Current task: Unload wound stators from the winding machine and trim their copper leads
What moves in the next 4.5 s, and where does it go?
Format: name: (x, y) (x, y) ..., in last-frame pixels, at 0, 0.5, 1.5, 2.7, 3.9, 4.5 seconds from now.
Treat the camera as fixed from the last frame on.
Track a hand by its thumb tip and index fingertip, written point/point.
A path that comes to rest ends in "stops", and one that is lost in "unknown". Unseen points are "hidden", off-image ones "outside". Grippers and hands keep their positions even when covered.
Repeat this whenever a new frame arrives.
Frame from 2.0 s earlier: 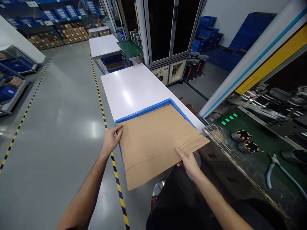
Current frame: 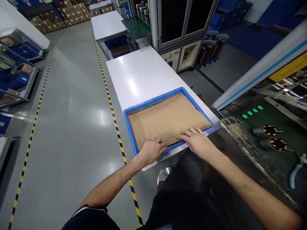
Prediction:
left hand: (167, 148)/(165, 148) (181, 136)/(186, 132) (196, 133)/(206, 129) (175, 122)/(176, 110) (173, 119)/(176, 108) (178, 114)/(182, 104)
right hand: (186, 141)/(178, 140) (184, 136)/(178, 138) (194, 140)/(192, 133) (199, 138)/(197, 135) (148, 140)/(144, 139) (140, 127)/(132, 124)

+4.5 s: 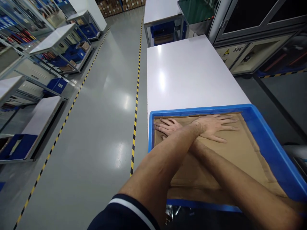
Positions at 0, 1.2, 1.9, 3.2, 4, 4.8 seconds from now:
brown cardboard sheet: (218, 157) (196, 146) stops
copper-wound stator: hidden hidden outside (282, 170) (285, 171) (288, 174)
copper-wound stator: hidden hidden outside (285, 183) (294, 190) (285, 184)
left hand: (225, 140)/(238, 128) (234, 159)/(227, 132) (238, 161)/(238, 135) (281, 190)/(275, 180) (272, 190)/(282, 186) (269, 187)/(269, 157)

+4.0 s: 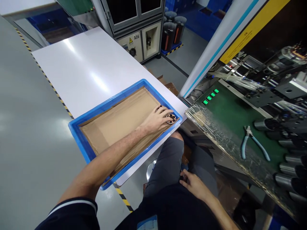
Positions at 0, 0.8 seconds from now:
left hand: (168, 125)/(171, 119) (168, 124)/(162, 108)
right hand: (181, 181)/(181, 177) (224, 190)/(217, 178)

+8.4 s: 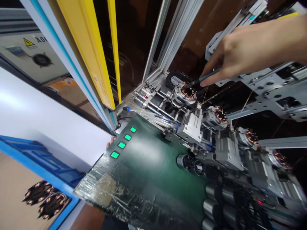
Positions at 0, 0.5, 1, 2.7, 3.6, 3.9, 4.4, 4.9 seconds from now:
blue-handled cutting pliers: (206, 77) outside (190, 202) (192, 207) stops
copper-wound stator: (187, 91) (187, 91) (187, 91) (147, 168) (149, 165) stops
copper-wound stator: (219, 115) (219, 115) (219, 115) (164, 178) (164, 172) stops
copper-wound stator: (248, 137) (248, 137) (248, 137) (248, 137) (243, 134) (272, 131) outside outside
copper-wound stator: (280, 158) (280, 158) (280, 158) (280, 158) (274, 157) (278, 160) (283, 164) outside
right hand: (191, 51)/(203, 69) outside/(181, 219) outside/(186, 201) (171, 219)/(171, 195) (268, 161)/(265, 154) unknown

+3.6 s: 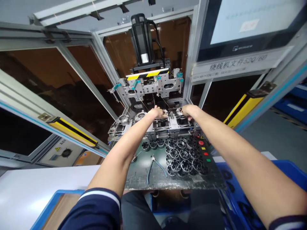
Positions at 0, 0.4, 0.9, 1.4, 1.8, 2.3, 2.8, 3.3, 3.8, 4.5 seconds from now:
copper-wound stator: (163, 114) (162, 106) (143, 177) (106, 215) (122, 175) (122, 168) (123, 169) (123, 169) (121, 169) (123, 165)
copper-wound stator: (181, 112) (183, 113) (185, 113) (183, 111) (187, 130) (188, 132) (189, 133) (148, 206) (140, 172) (137, 170)
left hand: (168, 117)/(164, 113) (168, 112)/(161, 108) (147, 189)/(143, 191) (112, 221)/(113, 224) (128, 174)/(126, 177) (127, 169)/(119, 168) (128, 169)/(119, 166) (128, 170)/(119, 166) (125, 170)/(120, 164) (123, 170)/(126, 157)

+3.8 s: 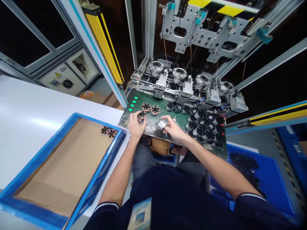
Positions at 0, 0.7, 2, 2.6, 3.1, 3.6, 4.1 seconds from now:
copper-wound stator: (163, 125) (158, 122) (154, 115) stops
unwound black and steel stator: hidden hidden (197, 130) (187, 136) (159, 128) (170, 118) (157, 52)
unwound black and steel stator: hidden hidden (221, 143) (243, 151) (247, 146) (252, 142) (190, 63)
left hand: (145, 119)/(141, 112) (142, 118)/(147, 108) (200, 137)/(202, 132) (191, 141)/(183, 133) (165, 134)/(160, 123) (175, 124)/(170, 111) (163, 59)/(152, 48)
right hand: (161, 129)/(160, 120) (155, 127)/(157, 121) (210, 146)/(209, 141) (239, 155)/(245, 145) unknown

